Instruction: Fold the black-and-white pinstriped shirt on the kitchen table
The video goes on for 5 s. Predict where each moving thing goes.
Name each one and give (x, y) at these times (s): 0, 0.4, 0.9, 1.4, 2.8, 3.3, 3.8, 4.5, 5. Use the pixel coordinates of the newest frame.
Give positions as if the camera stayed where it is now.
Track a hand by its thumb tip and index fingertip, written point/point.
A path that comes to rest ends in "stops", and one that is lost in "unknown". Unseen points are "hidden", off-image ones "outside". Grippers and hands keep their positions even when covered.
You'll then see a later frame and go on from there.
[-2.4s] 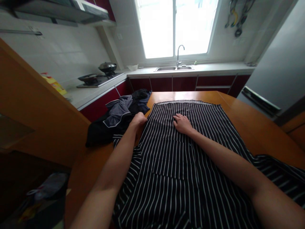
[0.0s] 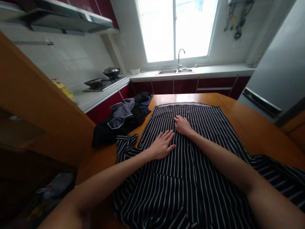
black-and-white pinstriped shirt: (189, 159) (191, 160) (190, 160) (187, 154) (190, 153) (189, 154) (187, 154) (190, 166) (192, 172)
left hand: (176, 145)/(174, 133) (174, 172)/(176, 152) (167, 162)/(165, 145) (169, 166)/(170, 149) (166, 163)/(169, 148) (164, 162)/(169, 148) (165, 159)/(168, 147) (181, 208)/(192, 187) outside
right hand: (175, 122)/(173, 119) (175, 123)/(173, 119) (170, 124)/(168, 120) (153, 119)/(154, 113) (179, 120)/(176, 112) (211, 106)/(215, 103) (199, 150)/(201, 137) (201, 177)/(198, 159) outside

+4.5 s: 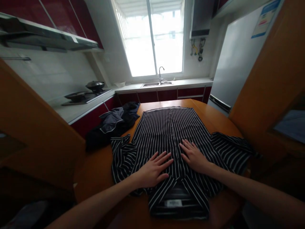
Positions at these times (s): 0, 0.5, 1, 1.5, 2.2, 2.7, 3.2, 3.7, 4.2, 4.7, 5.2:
black-and-white pinstriped shirt: (173, 148) (173, 146) (174, 147) (173, 154) (169, 153) (175, 158) (176, 158) (176, 158) (173, 157) (170, 156) (172, 153)
left hand: (168, 174)/(175, 159) (147, 215)/(170, 194) outside/(167, 213) (170, 154)/(169, 142) (117, 141)/(115, 143) (130, 140)/(126, 140) unknown
right hand: (182, 154)/(179, 144) (212, 219)/(190, 189) (210, 212)/(194, 202) (168, 146)/(165, 138) (167, 149)/(165, 142) (168, 150)/(166, 143) (168, 149)/(166, 143) (168, 150)/(166, 143) (167, 148)/(165, 142) (167, 140)/(162, 141) (170, 144)/(171, 135)

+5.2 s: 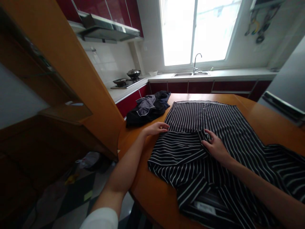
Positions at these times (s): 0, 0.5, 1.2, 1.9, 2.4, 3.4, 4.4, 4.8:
left hand: (168, 130)/(169, 128) (170, 132)/(170, 129) (182, 135)/(186, 131) (176, 128)/(179, 124) (163, 122)/(165, 122) (169, 128)/(168, 127) (172, 173)/(181, 156) (190, 215)/(206, 183)
right hand: (202, 140)/(203, 130) (206, 134)/(210, 125) (211, 134)/(207, 131) (197, 145)/(191, 136) (194, 147)/(190, 140) (212, 134)/(210, 131) (208, 138)/(205, 133) (208, 137)/(205, 133)

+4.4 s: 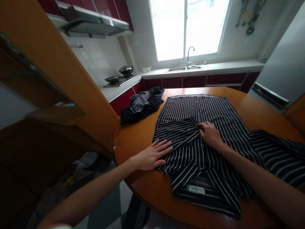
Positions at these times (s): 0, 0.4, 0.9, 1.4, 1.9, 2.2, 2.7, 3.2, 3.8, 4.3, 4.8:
left hand: (166, 164)/(174, 148) (182, 197)/(195, 169) (185, 150)/(194, 146) (184, 132)/(186, 125) (186, 131)/(186, 119) (188, 137)/(191, 128) (191, 147)/(196, 135) (175, 120)/(176, 119) (169, 119)/(167, 120) (181, 131)/(183, 125) (177, 127)/(178, 121)
right hand: (200, 129)/(198, 126) (200, 129)/(197, 126) (201, 127)/(197, 122) (199, 130)/(195, 124) (198, 130)/(196, 123) (207, 124)/(203, 117) (194, 129)/(191, 124) (193, 132)/(192, 124) (194, 130)/(195, 123) (200, 125)/(198, 122) (197, 126)/(193, 122)

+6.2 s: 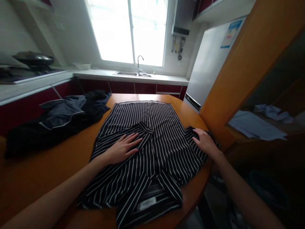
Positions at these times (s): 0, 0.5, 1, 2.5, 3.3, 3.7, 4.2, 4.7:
left hand: (137, 150)/(142, 139) (138, 150)/(143, 140) (138, 150)/(143, 140) (143, 130)/(145, 128) (151, 140)/(155, 133) (151, 138)/(155, 129) (150, 135)/(153, 132) (147, 131)/(149, 132)
right hand: (193, 137)/(192, 130) (212, 138)/(210, 138) (168, 120)/(165, 118) (173, 120)/(172, 121) (181, 115)/(176, 113) (178, 137)/(179, 131) (179, 130)/(178, 126) (176, 140)/(175, 134)

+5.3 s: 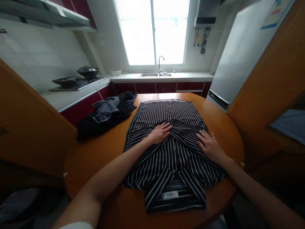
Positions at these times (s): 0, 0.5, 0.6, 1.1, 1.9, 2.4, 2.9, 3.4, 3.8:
left hand: (171, 133)/(173, 127) (170, 133)/(173, 127) (170, 132)/(173, 126) (173, 149)/(181, 139) (162, 127)/(164, 124) (167, 127)/(169, 125) (170, 132)/(174, 125) (172, 136)/(175, 129) (172, 136)/(174, 128)
right hand: (198, 142)/(195, 134) (198, 162)/(193, 147) (201, 153)/(195, 140) (179, 128)/(175, 121) (177, 133)/(175, 126) (177, 134)/(175, 125) (177, 134)/(175, 125) (187, 126)/(189, 120) (183, 127)/(182, 120)

